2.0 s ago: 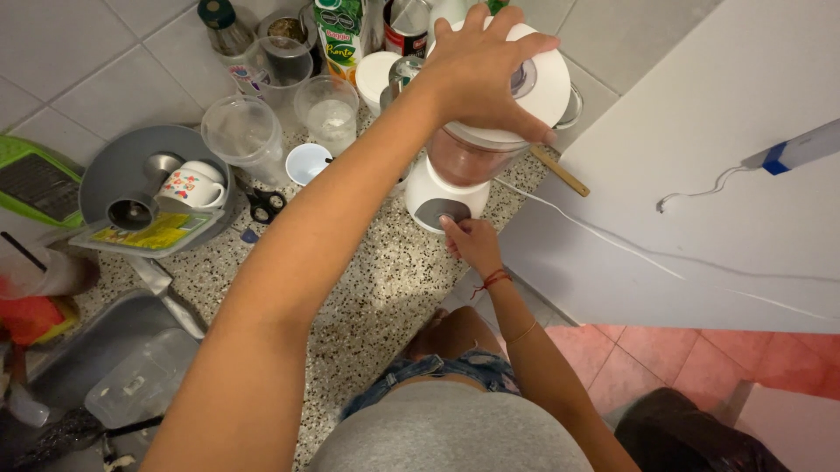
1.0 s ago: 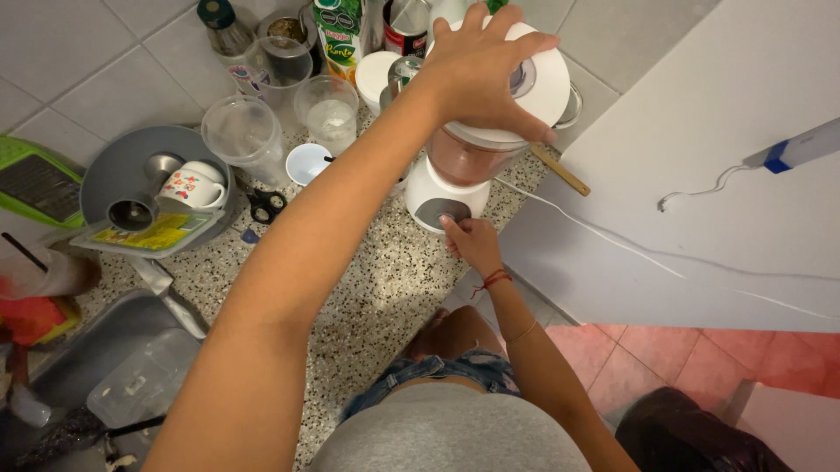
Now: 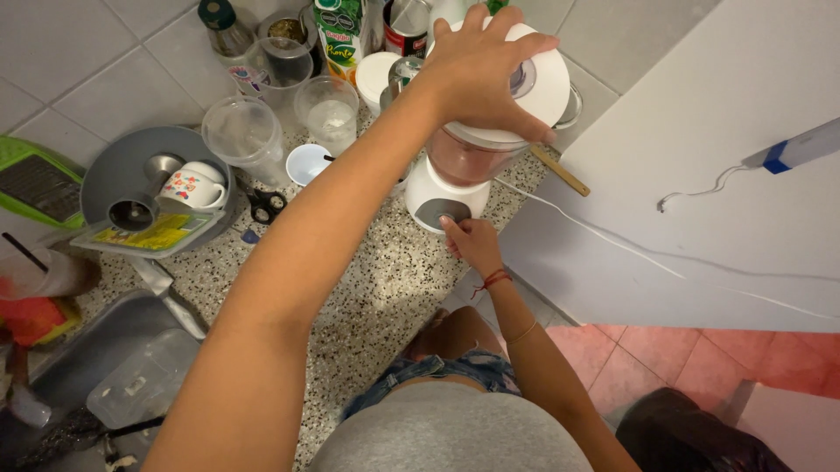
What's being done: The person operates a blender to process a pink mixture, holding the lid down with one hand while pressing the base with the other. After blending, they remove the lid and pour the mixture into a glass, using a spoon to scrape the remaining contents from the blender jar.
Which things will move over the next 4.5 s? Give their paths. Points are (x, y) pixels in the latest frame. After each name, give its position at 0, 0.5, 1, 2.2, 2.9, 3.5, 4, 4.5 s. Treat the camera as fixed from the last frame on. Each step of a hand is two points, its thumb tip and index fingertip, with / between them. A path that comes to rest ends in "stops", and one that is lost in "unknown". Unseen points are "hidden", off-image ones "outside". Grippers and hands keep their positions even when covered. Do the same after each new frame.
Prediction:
round white blender lid: (509, 80) (509, 80) (509, 80) (509, 80) (509, 80) (499, 87) (496, 93) (495, 100)
left hand: (548, 143)/(553, 43) (548, 144)/(553, 43) (550, 144)/(553, 43) (551, 144)/(552, 42) (547, 30)/(534, 4) (432, 61)/(410, 95) (431, 76)/(398, 110) (422, 94)/(392, 117)
right hand: (442, 217)/(448, 250) (442, 218)/(449, 249) (442, 218)/(447, 248) (436, 218)/(453, 243) (441, 235)/(455, 251) (429, 196)/(476, 150) (427, 193)/(466, 157) (431, 198)/(461, 157)

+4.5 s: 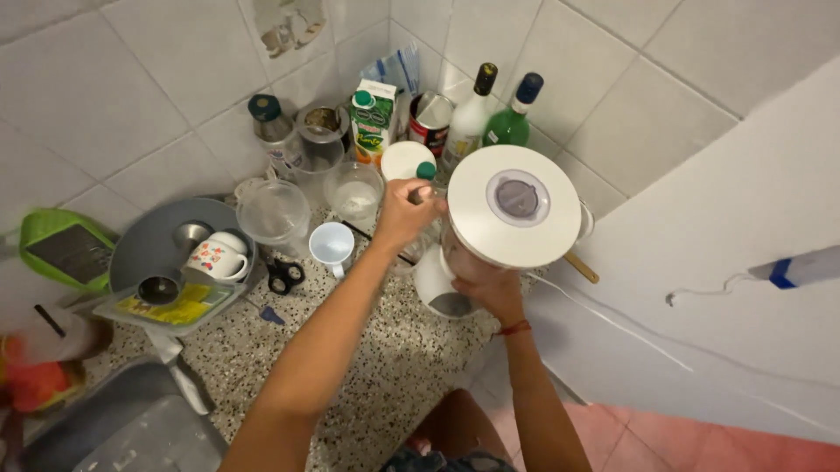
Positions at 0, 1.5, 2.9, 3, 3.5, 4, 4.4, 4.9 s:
clear blender jar: (486, 252) (381, 335) (281, 437) stops
round white blender lid: (514, 205) (387, 332) (262, 456) (263, 457) outside (307, 392) (418, 351) (406, 360)
left hand: (446, 194)/(417, 212) (291, 390)/(304, 409) outside outside (201, 468)/outside outside outside outside
right hand: (446, 283)/(477, 245) (479, 266)/(480, 246) (285, 395)/(277, 380) (253, 452)/(243, 442) outside (338, 356)/(325, 357) (425, 341)/(426, 341) (347, 397)/(295, 377)

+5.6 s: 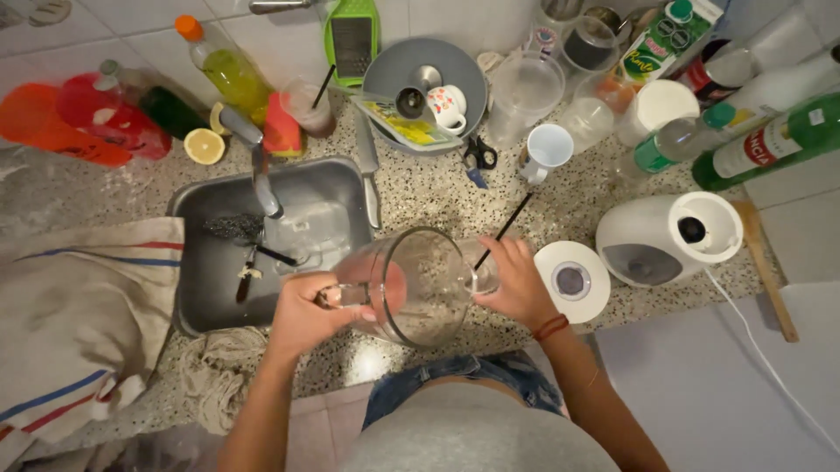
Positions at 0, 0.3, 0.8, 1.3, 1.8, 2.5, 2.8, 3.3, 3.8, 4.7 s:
clear blender jar: (400, 286) (377, 285) (368, 285) (364, 276) (361, 270) (354, 267) (354, 267) (356, 264) (360, 267) (379, 279)
drinking glass with black straw: (479, 269) (458, 281) (448, 287) (448, 282) (444, 280) (437, 279) (437, 279) (438, 276) (440, 274) (463, 270)
left hand: (374, 311)/(331, 312) (378, 312)/(327, 308) (404, 308)/(354, 291) (400, 300)/(363, 282) (414, 292)/(374, 270) (407, 289)/(376, 268) (404, 293)/(373, 266) (411, 286)/(380, 265) (403, 291)/(371, 267) (364, 297)/(312, 295)
right hand: (475, 296)/(480, 239) (455, 311)/(456, 255) (443, 314)/(447, 258) (442, 308)/(451, 249) (434, 306)/(446, 245) (427, 306)/(439, 242) (427, 304)/(440, 242) (426, 300)/(443, 242) (430, 302)/(445, 239) (453, 297)/(475, 232)

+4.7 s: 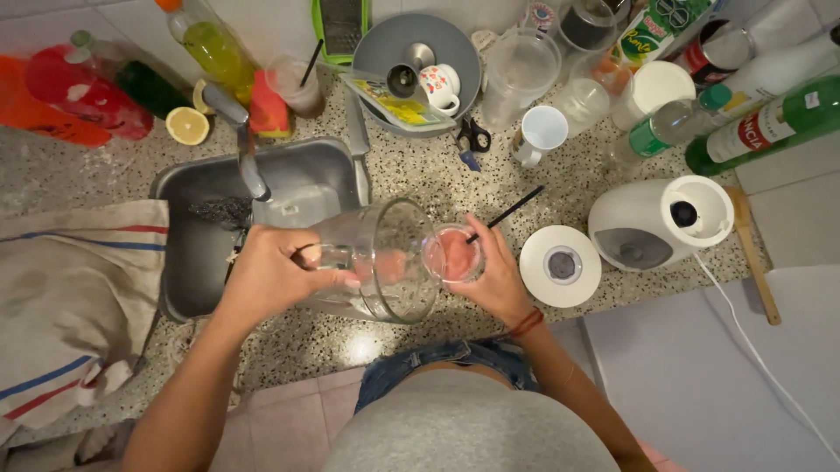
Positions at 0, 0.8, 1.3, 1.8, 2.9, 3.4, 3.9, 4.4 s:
clear blender jar: (367, 262) (332, 250) (336, 241) (334, 237) (346, 228) (350, 219) stops
drinking glass with black straw: (454, 254) (432, 261) (430, 260) (427, 260) (434, 266) (438, 272) (445, 283) (443, 277)
left hand: (352, 281)/(300, 279) (391, 278)/(355, 258) (392, 267)/(359, 251) (399, 261)/(363, 249) (417, 259)/(403, 248) (443, 256)/(435, 254) (453, 241)/(448, 254) (443, 249)/(440, 246)
right hand: (443, 281)/(466, 216) (424, 286)/(435, 223) (422, 286)/(436, 223) (418, 284)/(433, 225) (409, 279)/(427, 224) (405, 272)/(416, 228) (426, 257)/(407, 228) (461, 226)/(412, 217)

